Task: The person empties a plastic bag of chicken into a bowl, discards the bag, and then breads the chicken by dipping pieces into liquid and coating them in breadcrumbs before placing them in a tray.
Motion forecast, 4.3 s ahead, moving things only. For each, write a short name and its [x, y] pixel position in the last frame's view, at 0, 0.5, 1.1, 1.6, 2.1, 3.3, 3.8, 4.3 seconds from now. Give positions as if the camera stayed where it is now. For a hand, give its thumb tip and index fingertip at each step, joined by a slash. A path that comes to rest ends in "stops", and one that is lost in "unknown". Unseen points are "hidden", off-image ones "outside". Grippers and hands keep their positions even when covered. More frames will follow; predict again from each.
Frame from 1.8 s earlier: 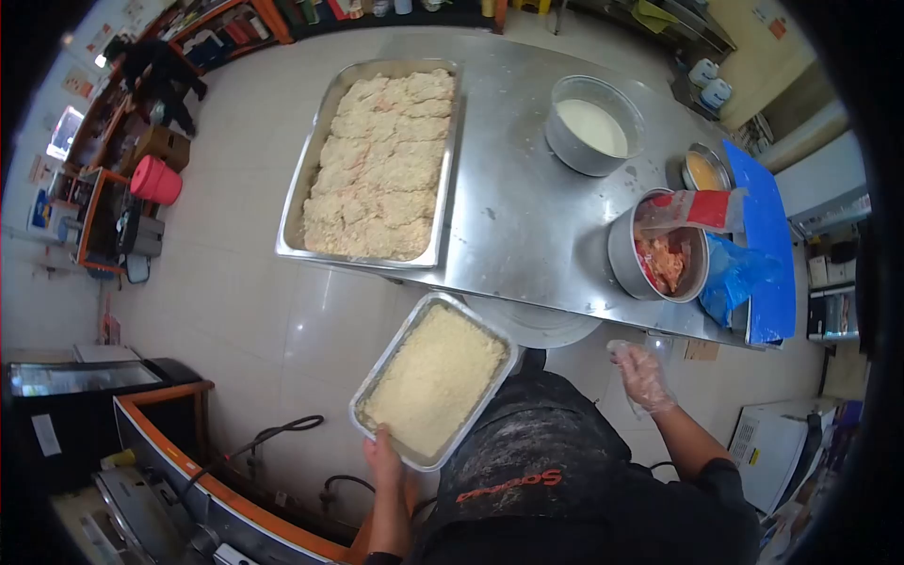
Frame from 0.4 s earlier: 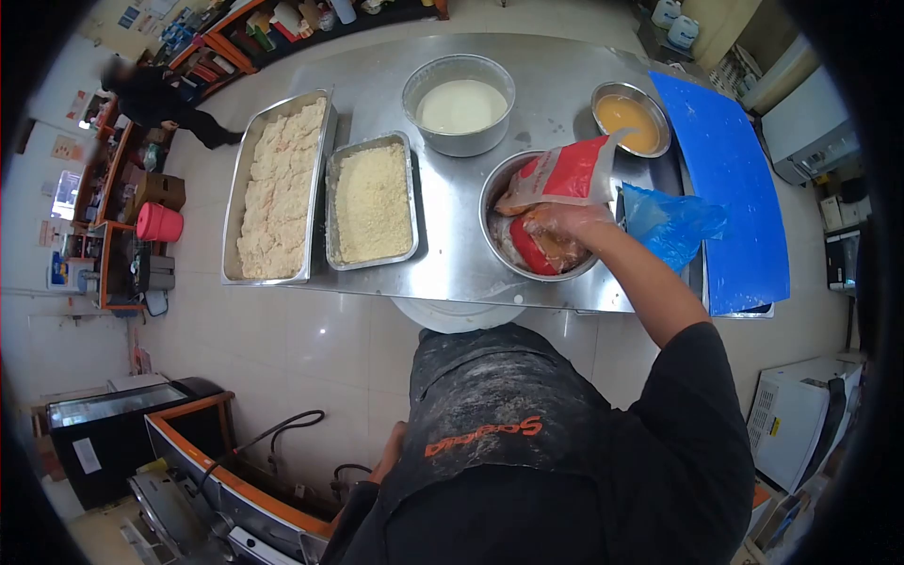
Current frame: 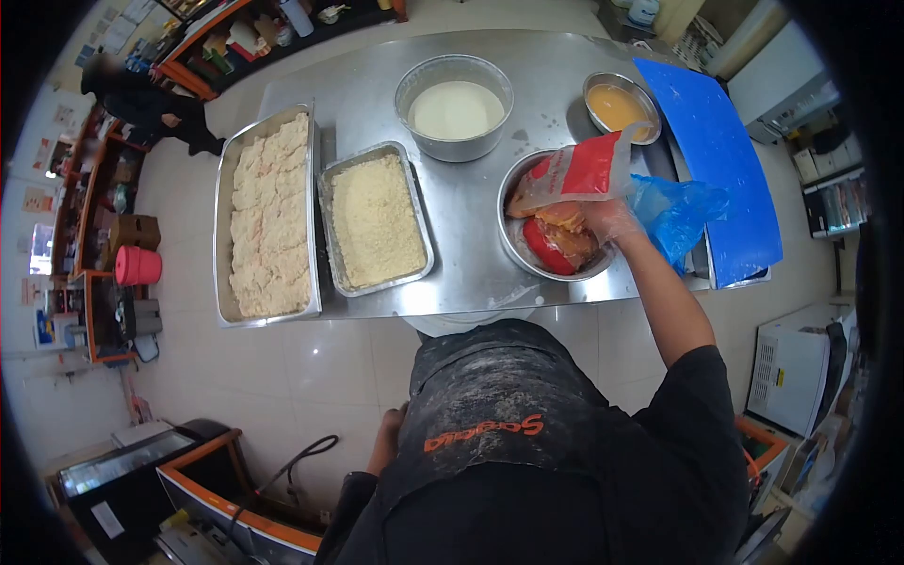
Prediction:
left hand: [404, 402]/[399, 411] [349, 363]/[347, 380] [338, 380]/[336, 393] [348, 380]/[342, 383] [349, 354]/[345, 365] [351, 360]/[348, 369] [352, 363]/[350, 372] [355, 355]/[352, 366]
right hand: [578, 202]/[584, 194] [592, 199]/[601, 202] [596, 217]/[602, 209] [578, 209]/[580, 219] [583, 205]/[580, 208] [522, 234]/[536, 216] [551, 247]/[558, 246] [550, 243]/[556, 240]

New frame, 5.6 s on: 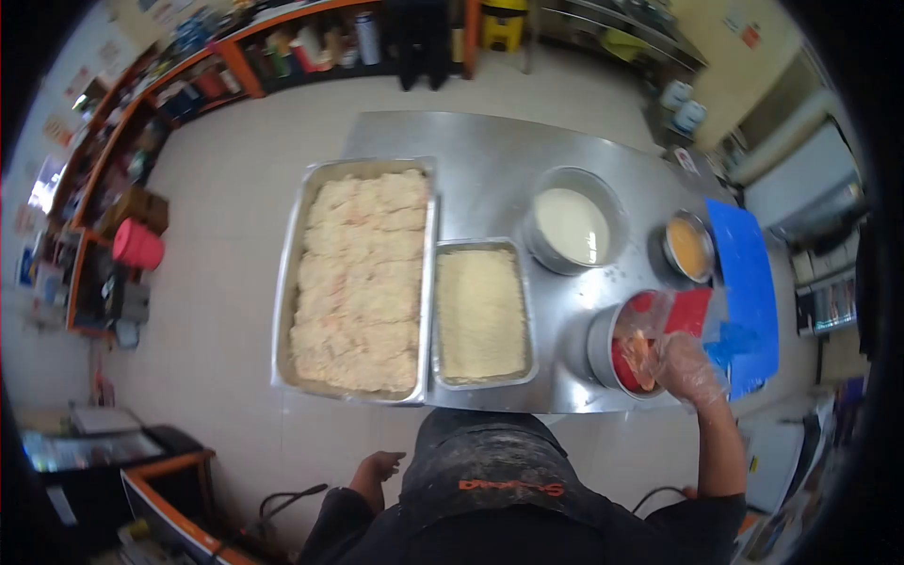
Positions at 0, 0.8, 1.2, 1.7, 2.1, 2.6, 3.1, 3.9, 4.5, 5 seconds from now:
chicken fillet piece: [640, 359] [572, 226] [571, 227] [569, 225] [559, 235] [576, 229] [582, 217] [582, 228] [520, 255] [462, 299]
left hand: [405, 453]/[400, 466] [408, 474]/[409, 490] [416, 464]/[417, 479] [417, 470]/[417, 485] [416, 472]/[419, 488] [421, 457]/[419, 472] [461, 391]/[470, 402] [456, 379]/[463, 381] [378, 489]/[366, 495] [380, 470]/[378, 482]
right hand: [650, 362]/[659, 360] [578, 220]/[588, 225] [575, 223]/[588, 226] [571, 220]/[582, 225] [562, 241]/[563, 238] [580, 217]/[592, 218] [596, 203]/[603, 212] [592, 212]/[598, 221] [542, 245]/[551, 251] [515, 328]/[519, 315]

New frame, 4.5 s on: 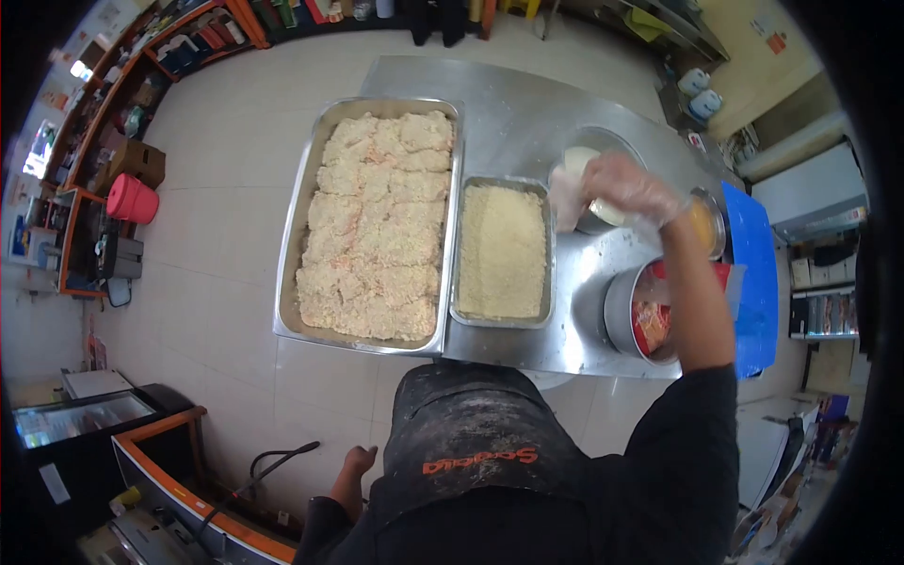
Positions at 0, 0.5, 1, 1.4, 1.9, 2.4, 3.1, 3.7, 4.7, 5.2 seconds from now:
chicken fillet piece: [566, 196] [497, 239] [497, 239] [497, 239] [497, 239] [497, 239] hidden hidden hidden hidden
left hand: [377, 448]/[364, 454] [381, 428]/[378, 441] [368, 427]/[361, 440] [380, 438]/[377, 444] [376, 442]/[377, 448] [383, 441]/[383, 444] [374, 439]/[374, 443] [385, 453]/[385, 452] [377, 431]/[380, 436] [383, 439]/[384, 447]
right hand: [585, 190]/[590, 199] [540, 279]/[543, 267] [503, 280]/[533, 257] [504, 243]/[508, 217] [484, 216]/[492, 193] [503, 228]/[504, 209] [479, 293]/[502, 243] [522, 233]/[510, 212] [486, 259]/[506, 229] [476, 231]/[475, 201]

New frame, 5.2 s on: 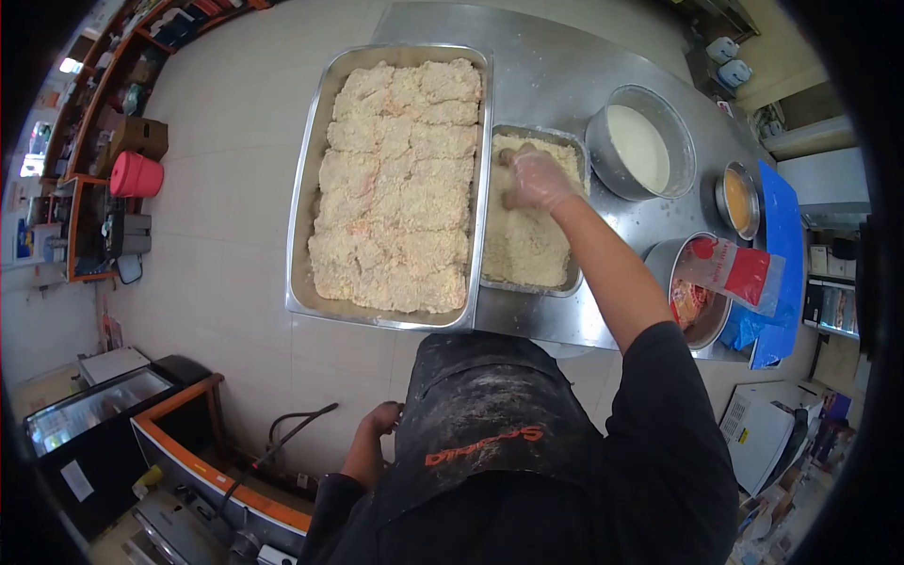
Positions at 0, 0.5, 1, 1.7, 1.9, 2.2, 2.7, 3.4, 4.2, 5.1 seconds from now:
chicken fillet piece: hidden hidden hidden hidden hidden [527, 249] [526, 259] [531, 237] [382, 209] [393, 220]
left hand: [404, 409]/[405, 417] [406, 419]/[405, 426] [410, 410]/[408, 415] [415, 422]/[411, 427] [415, 421]/[409, 425] [411, 421]/[403, 423] [409, 424]/[401, 426] [408, 423]/[399, 424] [416, 428]/[417, 431] [420, 425]/[415, 430]
right hand: [511, 194]/[508, 159] [529, 244]/[549, 209] [536, 208]/[536, 201] [536, 224]/[544, 203] [537, 238]/[549, 218] [537, 245]/[541, 228] [531, 244]/[541, 233] [547, 218]/[548, 198] [450, 175]/[457, 147] [411, 219]/[420, 171]

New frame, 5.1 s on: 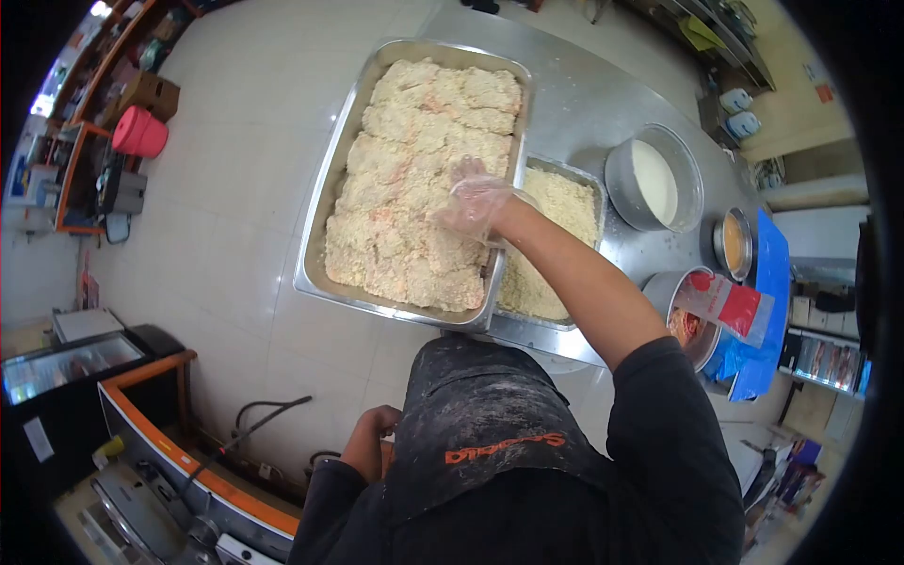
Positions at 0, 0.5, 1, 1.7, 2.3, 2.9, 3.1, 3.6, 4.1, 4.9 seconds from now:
red and clear plastic bag: [725, 304] [725, 304] [725, 304] [711, 301] [700, 322] [720, 341] [723, 339] [754, 335] [752, 316] [707, 301]
orange marinated chicken piece: hidden hidden hidden hidden hidden [674, 322] [687, 330] [748, 338] [762, 327] [678, 321]
left hand: [405, 426]/[399, 431] [397, 406]/[392, 412] [470, 405]/[463, 409] [498, 462]/[489, 456] [504, 447]/[500, 451] [686, 370]/[687, 347] [681, 352]/[685, 341] [701, 334]/[694, 323] [709, 309]/[701, 308] [634, 354]/[623, 340]
right hand: [442, 213]/[456, 169] [707, 364]/[700, 350] [727, 333]/[726, 325] [697, 329]/[691, 320] [685, 331]/[680, 317] [692, 339]/[687, 320] [694, 343]/[689, 324] [754, 354]/[746, 342] [763, 336]/[758, 323] [678, 344]/[671, 321]

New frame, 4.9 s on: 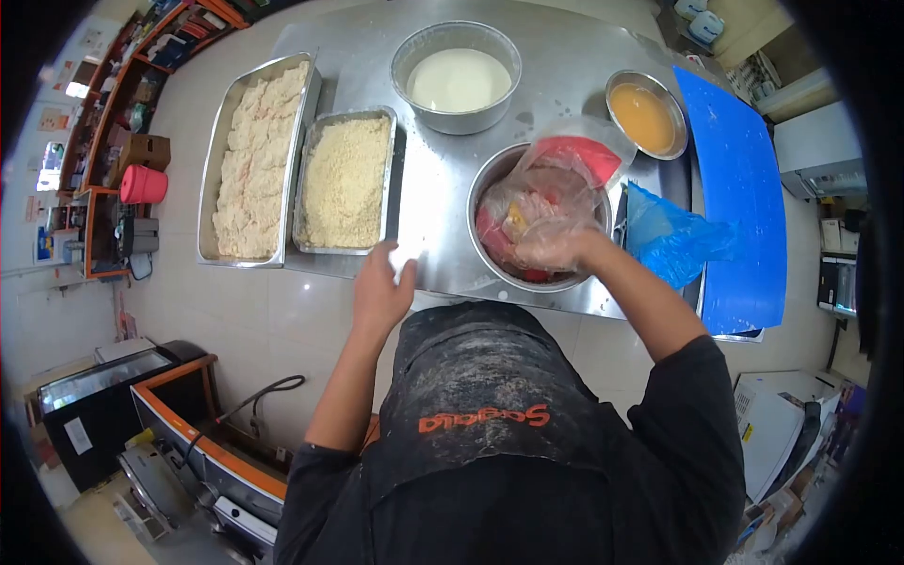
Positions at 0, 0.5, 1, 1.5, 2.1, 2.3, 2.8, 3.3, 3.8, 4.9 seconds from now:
orange marinated chicken piece: [520, 219] [529, 221] [538, 223] [541, 235] [550, 245] [549, 243] [537, 250] [560, 244] [554, 237] [539, 218]
left hand: [412, 263]/[394, 248] [386, 345]/[372, 343] [377, 371]/[371, 369] [392, 388]/[385, 388] [392, 404]/[388, 401] [386, 403]/[384, 399] [363, 390]/[362, 385] [343, 381]/[344, 380] [342, 388]/[340, 376] [342, 373]/[349, 369]
right hand: [519, 248]/[516, 221] [506, 236]/[508, 207] [547, 215]/[541, 208] [540, 229]/[549, 226] [569, 223]/[576, 220] [565, 221]/[574, 221] [546, 239]/[555, 240] [570, 231]/[589, 224] [573, 220]/[582, 215] [569, 209]/[570, 211]

